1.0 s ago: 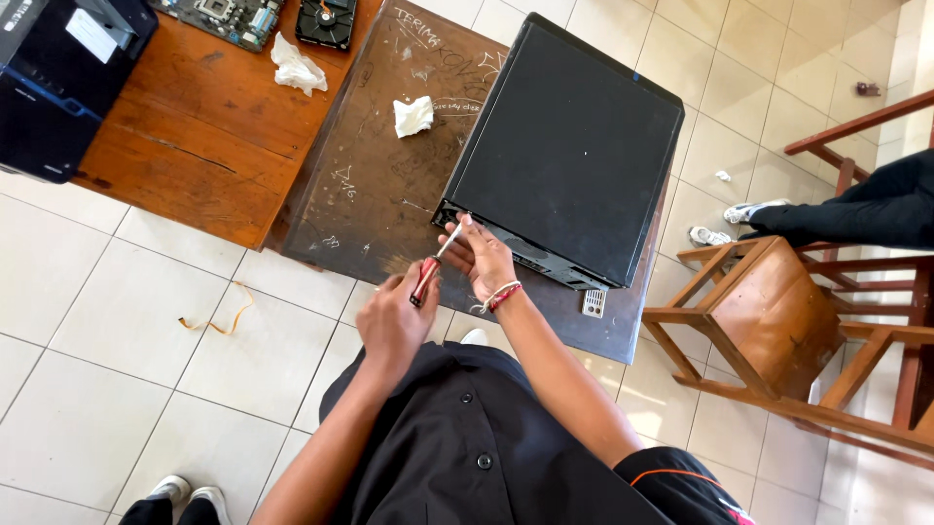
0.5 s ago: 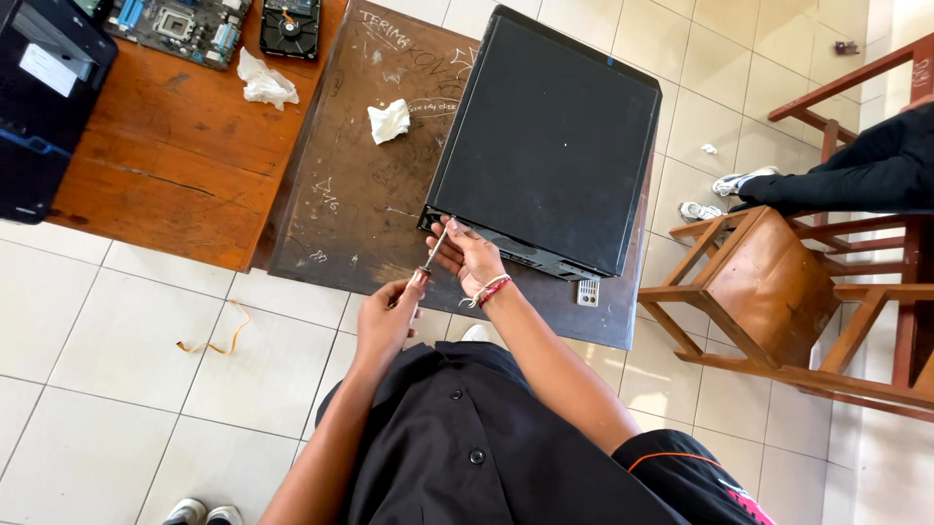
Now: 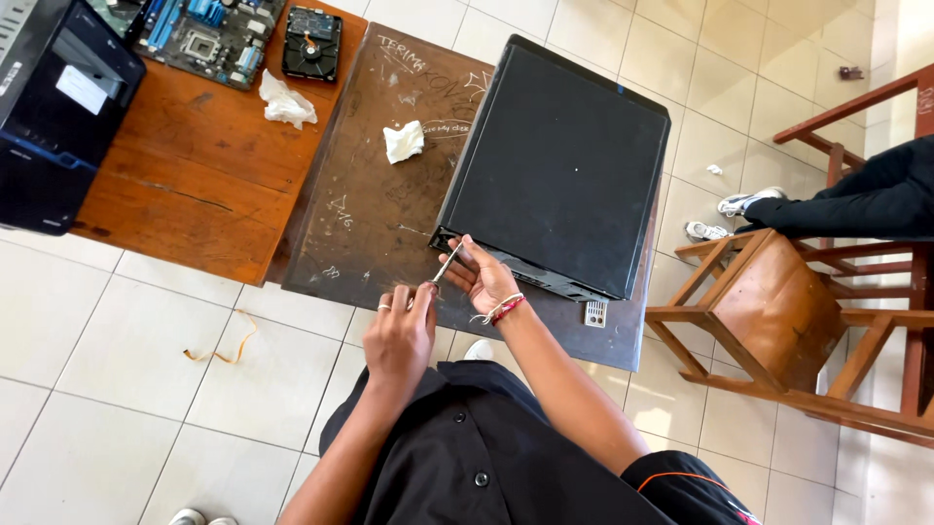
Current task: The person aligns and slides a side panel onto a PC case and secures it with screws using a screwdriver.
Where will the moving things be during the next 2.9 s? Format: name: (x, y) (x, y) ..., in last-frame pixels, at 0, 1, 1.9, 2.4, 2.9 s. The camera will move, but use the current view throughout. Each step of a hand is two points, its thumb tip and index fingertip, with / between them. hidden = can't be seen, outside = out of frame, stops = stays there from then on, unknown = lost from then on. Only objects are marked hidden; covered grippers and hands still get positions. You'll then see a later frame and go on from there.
red-handled screwdriver: (436, 280) (437, 272) (377, 237) (389, 219) (389, 220)
left hand: (426, 299)/(426, 296) (429, 295)/(426, 283) (375, 251)/(367, 239) (391, 232)/(381, 213) (385, 252)/(371, 227)
right hand: (462, 236)/(456, 237) (459, 242)/(454, 238) (496, 300)/(496, 294) (505, 372)/(510, 370) (498, 428)/(494, 430)

